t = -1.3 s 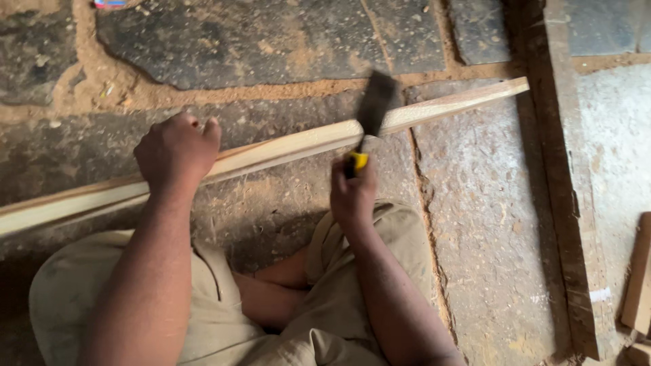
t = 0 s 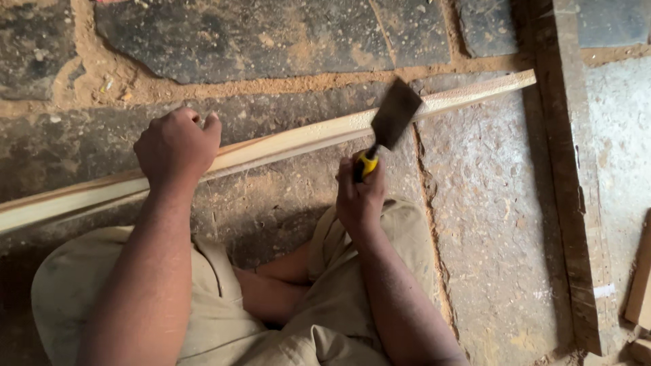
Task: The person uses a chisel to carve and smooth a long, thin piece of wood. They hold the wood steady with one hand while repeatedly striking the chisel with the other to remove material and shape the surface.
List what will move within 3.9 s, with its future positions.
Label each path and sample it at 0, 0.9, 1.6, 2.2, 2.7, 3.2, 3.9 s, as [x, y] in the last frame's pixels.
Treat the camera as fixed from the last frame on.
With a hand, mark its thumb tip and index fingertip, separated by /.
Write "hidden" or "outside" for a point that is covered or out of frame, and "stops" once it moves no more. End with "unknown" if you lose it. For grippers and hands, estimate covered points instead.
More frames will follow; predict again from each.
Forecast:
wide-blade chisel with yellow and black handle: [384, 132] [391, 145] [386, 134] [348, 136] [380, 126] [417, 141] [378, 127]
right hand: [346, 163]/[353, 163] [349, 167]/[354, 167] [349, 164]/[355, 164] [338, 174]/[348, 170] [353, 167]/[365, 161] [368, 163]/[377, 165] [350, 164]/[361, 162]

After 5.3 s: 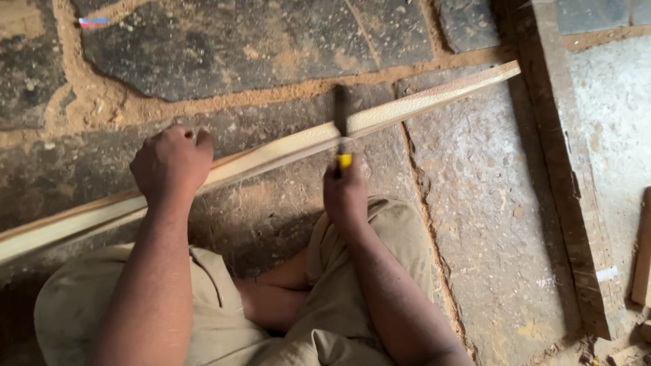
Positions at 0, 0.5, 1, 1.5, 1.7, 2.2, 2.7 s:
wide-blade chisel with yellow and black handle: [342, 131] [333, 122] [362, 121] [383, 131] [337, 123] [376, 120] [383, 126]
right hand: [332, 165]/[344, 157] [327, 165]/[336, 158] [340, 155]/[349, 154] [347, 154]/[357, 154] [332, 162]/[342, 155] [348, 154]/[359, 150] [355, 154]/[372, 149]

